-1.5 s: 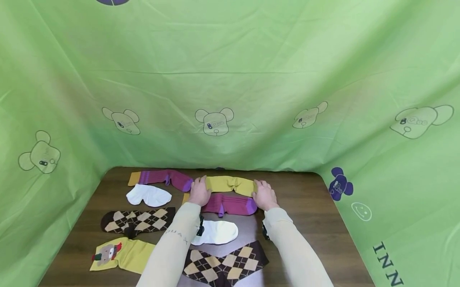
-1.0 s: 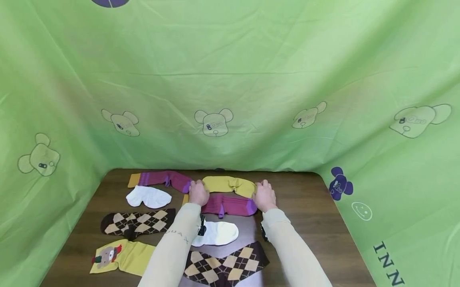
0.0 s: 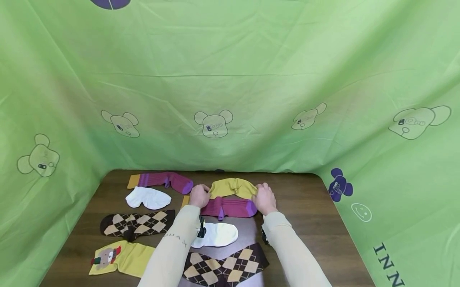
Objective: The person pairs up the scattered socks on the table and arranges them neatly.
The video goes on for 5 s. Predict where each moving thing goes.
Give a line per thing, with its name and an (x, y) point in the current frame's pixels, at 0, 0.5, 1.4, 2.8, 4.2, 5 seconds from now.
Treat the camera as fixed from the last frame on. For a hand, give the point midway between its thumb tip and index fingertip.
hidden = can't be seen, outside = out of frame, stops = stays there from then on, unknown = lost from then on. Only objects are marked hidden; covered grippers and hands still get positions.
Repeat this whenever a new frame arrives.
yellow sock with cartoon animal: (232, 187) (232, 187) (238, 184) (249, 181) (253, 187) (258, 185)
left hand: (214, 193) (214, 186) (219, 183) (225, 181) (228, 178) (237, 177)
right hand: (260, 193) (260, 193) (267, 186) (283, 179) (291, 178) (292, 182)

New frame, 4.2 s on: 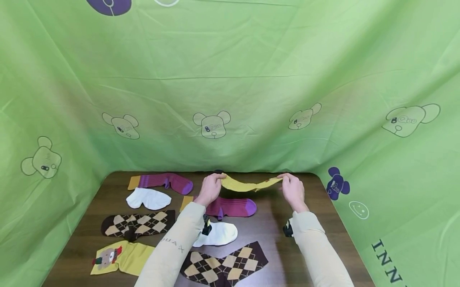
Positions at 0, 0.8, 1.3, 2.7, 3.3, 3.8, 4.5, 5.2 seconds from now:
yellow sock with cartoon animal: (251, 187) (256, 184) (259, 181) (266, 188) stops
left hand: (227, 178) (235, 177) (235, 182) (246, 193) (245, 193) (247, 189) (246, 183) (239, 177)
right hand: (288, 177) (289, 181) (295, 181) (298, 187) (292, 193) (290, 191) (284, 180) (279, 176)

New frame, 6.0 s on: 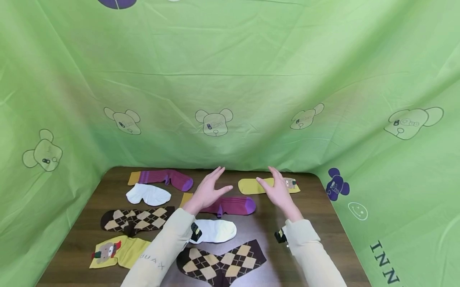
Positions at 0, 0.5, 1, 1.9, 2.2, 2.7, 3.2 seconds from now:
left hand: (233, 177) (224, 179) (207, 183) (173, 190) (161, 194) (147, 205) (125, 214)
right hand: (269, 172) (257, 176) (248, 179) (233, 185) (225, 186) (205, 199) (189, 209)

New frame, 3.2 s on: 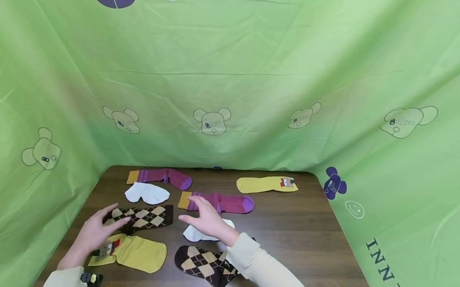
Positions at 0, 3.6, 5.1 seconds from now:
yellow sock with cartoon animal: (128, 251) (134, 246) (164, 212)
left hand: (123, 212) (115, 241) (140, 221)
right hand: (188, 207) (172, 241) (200, 197)

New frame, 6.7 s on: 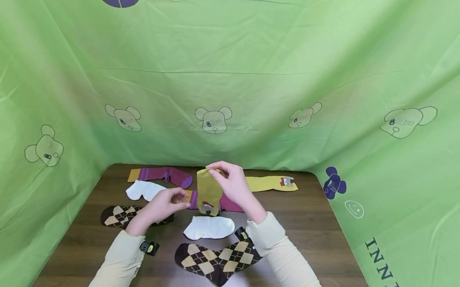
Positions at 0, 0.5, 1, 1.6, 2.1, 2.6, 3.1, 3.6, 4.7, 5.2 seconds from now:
yellow sock with cartoon animal: (208, 192) (209, 194) (210, 190) (217, 183) (223, 178) (225, 176) (224, 174) (230, 180) (242, 185) (247, 185)
left hand: (193, 202) (206, 186) (209, 181) (215, 174) (220, 169) (218, 167) (211, 166) (210, 177) (214, 185) (219, 187)
right hand: (212, 170) (214, 170) (221, 172) (225, 197) (225, 204) (234, 201) (250, 196) (265, 188) (281, 183) (288, 182)

